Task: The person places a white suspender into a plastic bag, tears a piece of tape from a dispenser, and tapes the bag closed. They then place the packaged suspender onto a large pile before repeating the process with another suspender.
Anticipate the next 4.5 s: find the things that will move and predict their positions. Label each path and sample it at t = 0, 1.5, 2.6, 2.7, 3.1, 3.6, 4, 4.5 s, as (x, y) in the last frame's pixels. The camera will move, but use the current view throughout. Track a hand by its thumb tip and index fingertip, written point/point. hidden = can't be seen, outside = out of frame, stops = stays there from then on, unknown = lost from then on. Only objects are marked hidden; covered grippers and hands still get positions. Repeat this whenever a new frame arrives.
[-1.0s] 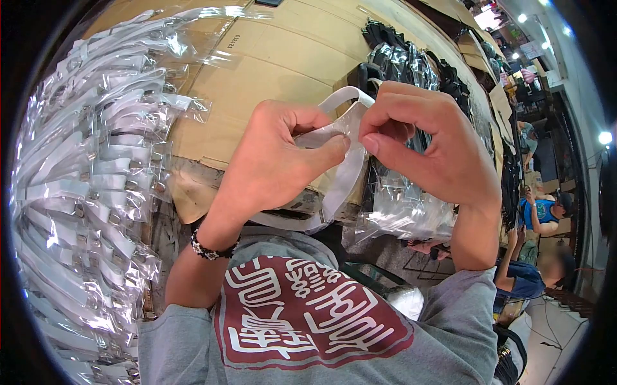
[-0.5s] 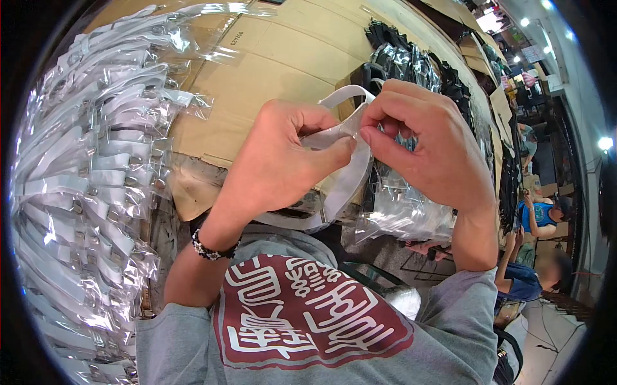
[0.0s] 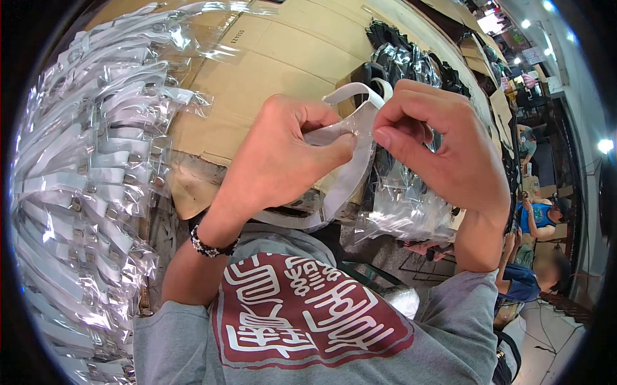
white suspender: (358, 130) (357, 136) (353, 133) (353, 133) (351, 134) (355, 137) (349, 138) (338, 121)
left hand: (346, 143)/(341, 145) (350, 149)/(347, 151) (346, 141)/(350, 136) (344, 142)/(350, 136) (344, 144)/(348, 141) (349, 150)/(349, 148) (340, 149)/(342, 148) (329, 135)/(331, 121)
right hand: (382, 133)/(389, 129) (379, 133)/(392, 126) (358, 133)/(366, 146) (358, 134)/(366, 145) (356, 135)/(359, 143) (355, 131)/(346, 117) (349, 128)/(343, 127) (355, 127)/(354, 127)

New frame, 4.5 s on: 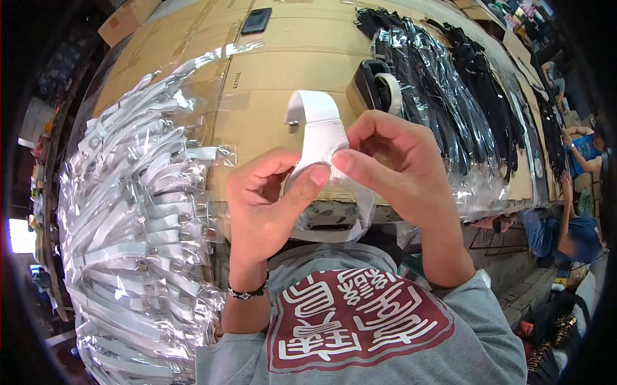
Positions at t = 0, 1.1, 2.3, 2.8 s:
white suspender: (326, 157) (333, 166) (333, 163) (331, 169)
left hand: (321, 174)/(321, 158) (319, 160)/(326, 156) (323, 160)/(323, 158) (322, 165)/(326, 162)
right hand: (340, 160)/(346, 155) (343, 160)/(362, 166) (340, 159)/(349, 162) (343, 168)/(351, 169)

